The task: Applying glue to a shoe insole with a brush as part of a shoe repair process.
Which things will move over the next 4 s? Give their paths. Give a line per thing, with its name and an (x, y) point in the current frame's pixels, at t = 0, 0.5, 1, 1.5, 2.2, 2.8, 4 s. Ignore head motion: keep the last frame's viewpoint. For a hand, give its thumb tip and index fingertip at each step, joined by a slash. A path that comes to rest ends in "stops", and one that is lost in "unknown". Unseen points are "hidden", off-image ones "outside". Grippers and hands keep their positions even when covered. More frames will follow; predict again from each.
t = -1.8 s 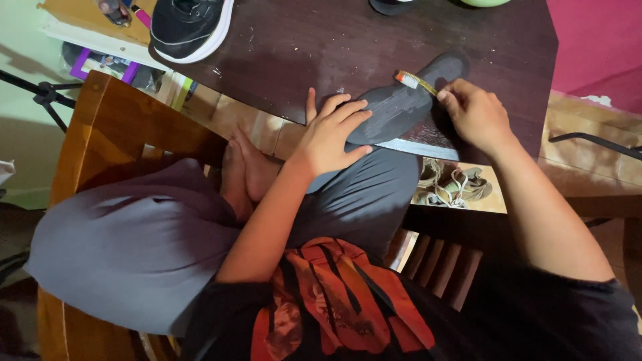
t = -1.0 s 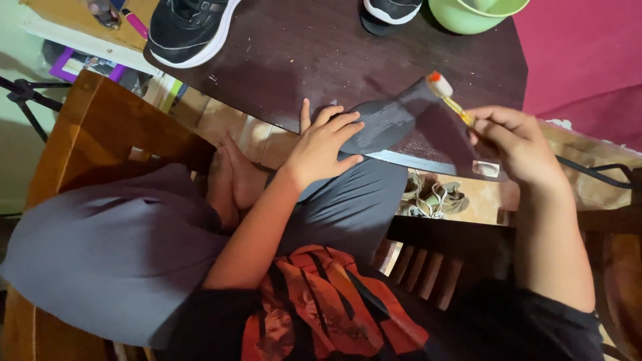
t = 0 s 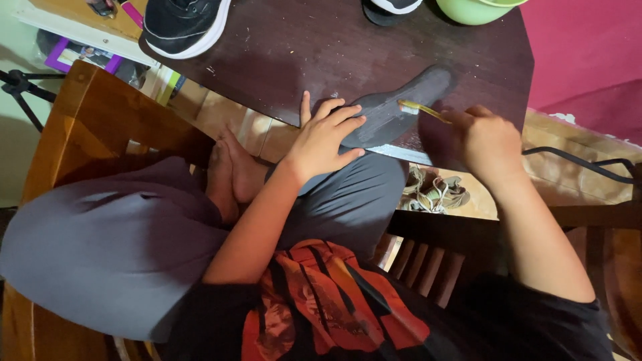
yellow toothbrush: (432, 112) (466, 53) outside (476, 57) (420, 137) (420, 131) (399, 133)
dark gray shoe insole: (395, 109) (393, 103) (395, 103) (392, 106) (391, 106) (384, 103) (383, 102)
left hand: (363, 151)/(364, 121) (362, 151)/(364, 120) (361, 153)/(364, 121) (363, 152)/(365, 120) (363, 151)/(361, 120) (362, 153)/(360, 121) (362, 155)/(359, 108)
right hand: (451, 129)/(445, 115) (478, 77)/(479, 69) outside (508, 74)/(487, 76) (448, 157)/(442, 144) (440, 142)/(437, 136) (421, 155)/(419, 142)

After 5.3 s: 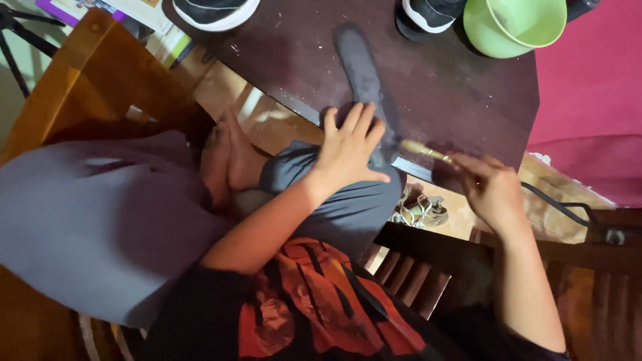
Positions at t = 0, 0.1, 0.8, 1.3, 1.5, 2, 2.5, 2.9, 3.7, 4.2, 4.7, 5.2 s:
yellow toothbrush: (435, 154) (433, 161) (428, 153) (423, 149) (421, 154) (432, 147) (433, 137) (428, 142) (426, 131) (424, 132) (421, 129) (417, 130)
dark gray shoe insole: (367, 92) (357, 82) (349, 87) (348, 88) (348, 88) (350, 89) (352, 89) (348, 90) (353, 90) stops
left hand: (387, 183)/(380, 124) (379, 173)/(380, 113) (368, 155)/(383, 112) (358, 130)/(375, 118) (356, 131)/(375, 118) (358, 135)/(375, 119) (358, 139)/(376, 118) (357, 131)/(375, 121) stops
right hand: (455, 171)/(449, 159) (457, 173)/(447, 159) (448, 171)/(438, 158) (441, 169)/(435, 160) (437, 171)/(429, 160) (455, 170)/(449, 165) (457, 168)/(446, 145) (442, 165)/(440, 166) (443, 160)/(435, 147) (443, 159)/(435, 145) (435, 155)/(431, 141) (432, 154)/(427, 147)

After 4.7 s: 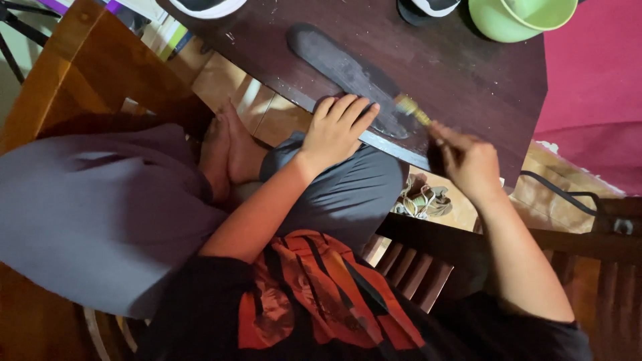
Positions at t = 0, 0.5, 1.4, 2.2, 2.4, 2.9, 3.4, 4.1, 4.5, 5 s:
yellow toothbrush: (422, 118) (419, 120) (415, 119) (365, 112) (357, 108) (361, 107) (347, 75) (348, 87) (344, 76) (344, 74)
dark gray shoe insole: (350, 78) (351, 79) (368, 78) (358, 113) (354, 114) (349, 106) (338, 86) (334, 87) (345, 88) (344, 95)
left hand: (355, 123)/(376, 108) (356, 124)/(375, 108) (427, 148)/(436, 124) (344, 115)/(351, 107) (334, 112)/(343, 106) (343, 107)/(353, 100) (332, 82)/(332, 78) (329, 94)/(329, 90) (328, 87)/(330, 73) (329, 83)/(332, 68)
right hand: (437, 145)/(433, 131) (434, 144)/(429, 137) (402, 165)/(424, 161) (403, 148)/(421, 96) (402, 144)/(417, 90) (403, 139)/(415, 92) (383, 121)/(389, 45) (375, 124)/(374, 62) (379, 127)/(375, 65) (379, 128)/(375, 67)

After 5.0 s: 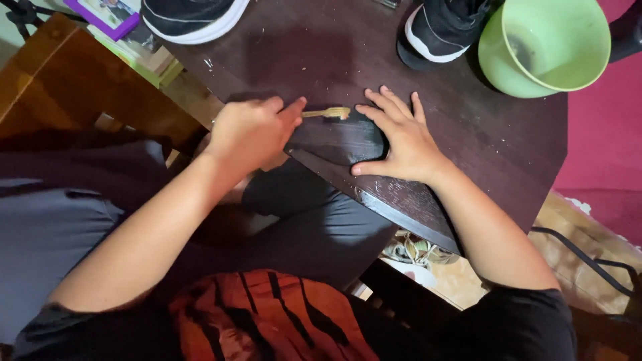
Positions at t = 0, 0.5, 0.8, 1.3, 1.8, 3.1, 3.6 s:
yellow toothbrush: (315, 113) (316, 116) (312, 116) (323, 133) (317, 147) (320, 140) (320, 150)
dark gray shoe insole: (313, 135) (309, 129) (308, 125) (304, 106) (306, 115) (315, 134) (316, 137)
left hand: (295, 122)/(303, 106) (298, 123)/(293, 121) (293, 123)/(297, 112) (299, 138)/(306, 123) (292, 146)/(303, 142) (304, 142)/(295, 142) (303, 149)/(295, 149)
right hand: (351, 176)/(356, 109) (351, 173)/(355, 107) (353, 174)/(355, 107) (351, 172)/(361, 97) (359, 164)/(361, 93) (358, 163)/(357, 122) (361, 166)/(358, 124)

